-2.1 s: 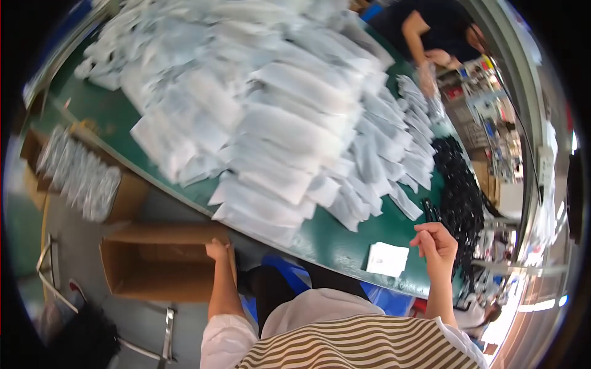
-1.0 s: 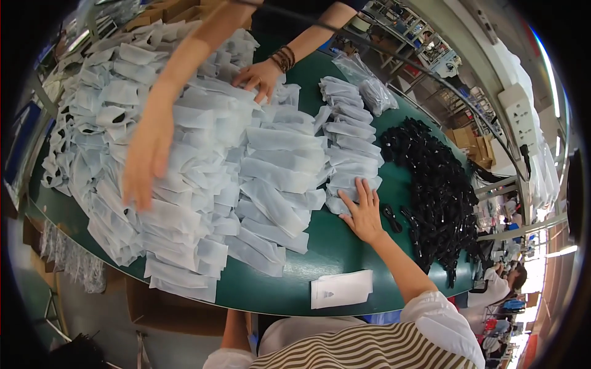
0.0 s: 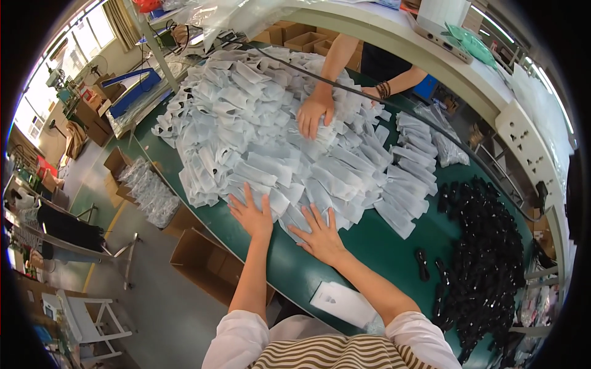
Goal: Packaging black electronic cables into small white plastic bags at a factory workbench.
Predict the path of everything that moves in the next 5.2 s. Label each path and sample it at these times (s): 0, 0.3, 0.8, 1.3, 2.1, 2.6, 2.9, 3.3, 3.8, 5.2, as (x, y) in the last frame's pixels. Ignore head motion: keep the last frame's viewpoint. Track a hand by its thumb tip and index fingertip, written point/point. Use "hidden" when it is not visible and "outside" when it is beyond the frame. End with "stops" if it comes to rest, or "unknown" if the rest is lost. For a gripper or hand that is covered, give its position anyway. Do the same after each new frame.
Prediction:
heap of cables in white bags: (272, 143) (282, 137) (286, 134) (289, 137) (294, 114) stops
heap of coiled black cables: (480, 254) (480, 254) (480, 254) (480, 254) (480, 254) (480, 254) (480, 254) (480, 254) (480, 269) (466, 261)
left hand: (266, 196)/(244, 184) (291, 178)/(269, 166) (297, 171)/(276, 159) (282, 179)/(262, 166) (316, 312)/(331, 284) (317, 308)/(331, 280) (322, 306)/(342, 281) (413, 306)/(446, 280) (480, 285)/(488, 266) (288, 298)/(281, 295)
right hand: (300, 245)/(291, 227) (316, 227)/(307, 208) (322, 222)/(312, 203) (375, 332)/(368, 330) (338, 338)/(338, 337) (344, 337)/(341, 336) (352, 349)/(348, 348) outside (485, 311)/(489, 309) (370, 358)/(369, 356)

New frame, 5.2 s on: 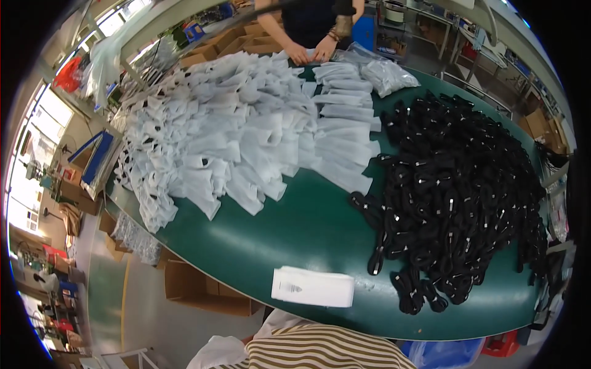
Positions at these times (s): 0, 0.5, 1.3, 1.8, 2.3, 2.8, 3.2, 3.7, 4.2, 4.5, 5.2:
coiled black cable: hidden hidden (395, 233) (381, 294) (366, 300) (373, 287) (365, 296) (301, 276) hidden hidden hidden
small translucent white bag: hidden hidden hidden hidden (317, 277) (331, 276) (330, 278) (287, 289) (259, 234) (247, 213) (269, 194)
left hand: (270, 295)/(267, 295) (249, 271)/(246, 274) (353, 277)/(350, 274) (352, 280)/(350, 277) (345, 284)/(346, 281) (344, 263)/(342, 260) (347, 280)/(346, 279) (302, 271)/(301, 268) (257, 234)/(257, 221) (247, 214)/(249, 197) (269, 193)/(272, 171)
right hand: (399, 334)/(398, 332) (353, 359)/(355, 355) (387, 237)/(397, 233) (391, 308)/(390, 298) (378, 302)/(370, 299) (385, 302)/(384, 290) (372, 298)/(373, 285) (311, 279)/(318, 274) (311, 247)/(317, 248) (267, 190)/(278, 190) (377, 210)/(380, 203)

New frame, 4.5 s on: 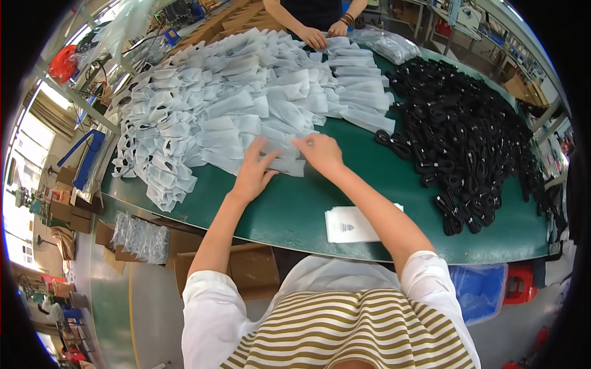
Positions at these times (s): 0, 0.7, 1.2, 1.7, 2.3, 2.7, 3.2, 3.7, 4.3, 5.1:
small translucent white bag: (282, 164) (301, 145) (299, 152) (299, 152) hidden hidden hidden hidden hidden hidden
coiled black cable: (393, 144) (396, 144) (426, 216) (405, 240) (456, 185) hidden hidden hidden hidden hidden
small translucent white bag: hidden hidden hidden (376, 219) (415, 205) (411, 242) (322, 164) (284, 165) stops
coiled black cable: hidden hidden hidden hidden hidden hidden hidden (439, 205) (441, 201) (418, 200)
left hand: (275, 172)/(279, 151) (294, 150)/(297, 126) (391, 227)/(389, 223) (390, 229)/(391, 226) (422, 145)/(427, 146) (410, 171)/(419, 169) (323, 175)/(320, 157) (308, 161)/(315, 145) (385, 221)/(385, 218) (427, 198)/(426, 195)
right hand: (296, 143)/(306, 144) (399, 153)/(401, 146) (432, 223)/(432, 213) (416, 239)/(412, 230) (441, 182)/(445, 162) (426, 201)/(430, 189) (458, 177)/(462, 171) (440, 215)/(450, 199) (442, 208)/(449, 199) (437, 201)/(425, 199)

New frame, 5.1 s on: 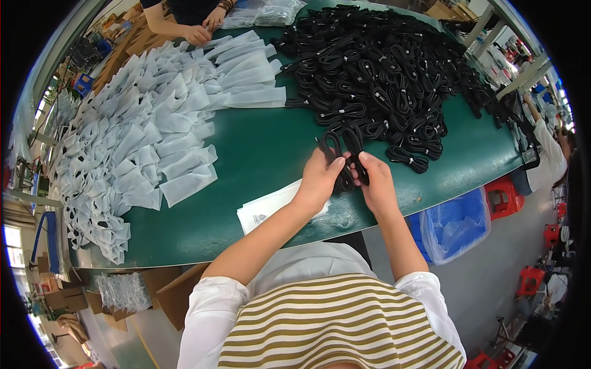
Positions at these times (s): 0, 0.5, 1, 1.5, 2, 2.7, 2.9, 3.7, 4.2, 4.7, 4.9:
coiled black cable: (336, 161) (310, 170) (321, 194) (356, 175) (342, 208) (279, 197) hidden hidden hidden hidden hidden
small translucent white bag: hidden hidden hidden hidden (280, 197) (265, 205) (259, 216) (182, 175) (180, 189) stops
coiled black cable: (357, 155) (383, 153) (373, 156) stops
coiled black cable: hidden (351, 158) (351, 158) (351, 158) (351, 158) (351, 158) (351, 158) (353, 157) (345, 191) (335, 209) (330, 213)
left hand: (345, 157)/(345, 153) (316, 161)/(318, 158) (331, 195)/(332, 188) (316, 197)/(312, 193) (314, 204)/(312, 202) (273, 196)/(271, 194) (279, 202)/(279, 193) (204, 175)/(198, 150) (313, 198)/(312, 197) (306, 208)/(305, 205) (307, 214)/(309, 211)
right hand: (359, 155)/(346, 157) (382, 158)/(373, 152) (340, 195)/(316, 178) (365, 182)/(362, 170) (347, 210)/(341, 201) (293, 211)/(287, 201) (284, 208)/(283, 202) (364, 163)/(367, 151) (349, 195)/(352, 184) (339, 216)/(334, 204) (326, 216)/(320, 210)

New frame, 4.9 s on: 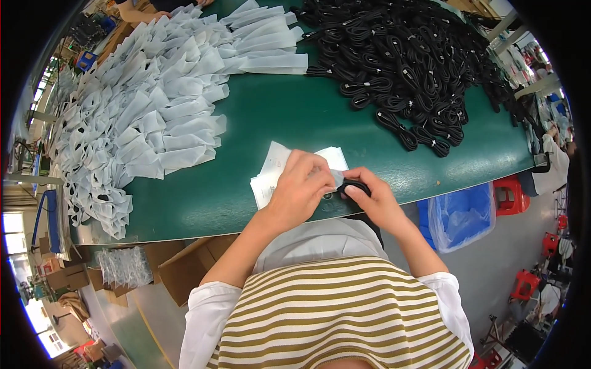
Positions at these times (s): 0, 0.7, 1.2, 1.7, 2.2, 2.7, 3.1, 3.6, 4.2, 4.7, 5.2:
coiled black cable: (396, 130) (394, 132) (372, 154) (367, 167) (357, 189) hidden hidden hidden hidden hidden hidden
small translucent white bag: (297, 166) (174, 181) (182, 176) (182, 176) (182, 176) (182, 176) hidden hidden hidden hidden hidden
small translucent white bag: hidden hidden hidden (304, 178) (301, 170) (253, 140) (192, 123) hidden hidden hidden hidden
coiled black cable: (430, 140) (430, 140) (430, 140) (430, 140) (430, 140) (430, 140) (414, 136) (374, 162) (363, 177) (344, 164) hidden
small translucent white bag: hidden hidden hidden hidden hidden hidden hidden (303, 179) (294, 173) (314, 174) (187, 117)
left hand: (327, 187)/(329, 185) (178, 167)/(174, 168) (332, 174)/(332, 170) (329, 173)/(326, 172) (334, 185)/(335, 183) (227, 128)/(230, 129) (201, 108)/(198, 101) (334, 174)/(332, 171) (329, 181)/(331, 179) (324, 172)/(321, 169) (187, 103)/(186, 103)
right hand: (345, 191)/(339, 184) (402, 144)/(406, 128) (371, 165)/(374, 152) (362, 180)/(372, 166) (357, 196)/(356, 187) (363, 167)/(360, 156) (416, 146)/(417, 130) (368, 171)/(372, 157) (360, 187)/(353, 171) (348, 177)/(350, 159) (366, 133)/(365, 116)

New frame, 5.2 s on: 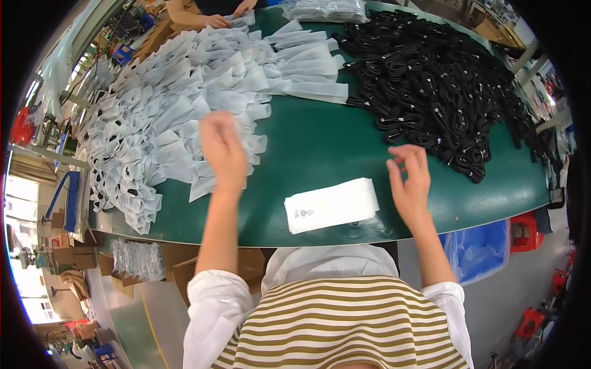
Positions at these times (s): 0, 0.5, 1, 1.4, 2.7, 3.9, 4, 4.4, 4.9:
coiled black cable: hidden (416, 145) (436, 180) (383, 211) (375, 175) hidden hidden hidden hidden
small translucent white bag: hidden hidden (331, 203) (324, 199) (356, 179) (236, 147) (230, 148) stops
small translucent white bag: hidden hidden hidden hidden (317, 172) (322, 132) (322, 132) (346, 153) (339, 199)
coiled black cable: hidden hidden hidden (427, 168) (427, 168) (420, 155) (420, 156) (421, 169) (402, 181)
left hand: (227, 120)/(226, 120) (358, 199)/(357, 189) (355, 199)/(354, 196) (355, 198)/(352, 195) (371, 180)/(367, 182) (268, 155)/(260, 135) (313, 155)/(305, 138) (327, 166)/(332, 148) (320, 201)/(327, 191)
right hand: (393, 165)/(393, 149) (408, 151)/(407, 135) (435, 195)/(438, 179) (395, 216)/(386, 204) (381, 192)/(376, 184) (428, 169)/(435, 160) (426, 171)/(433, 161) (420, 180)/(426, 170) (404, 189)/(409, 178)

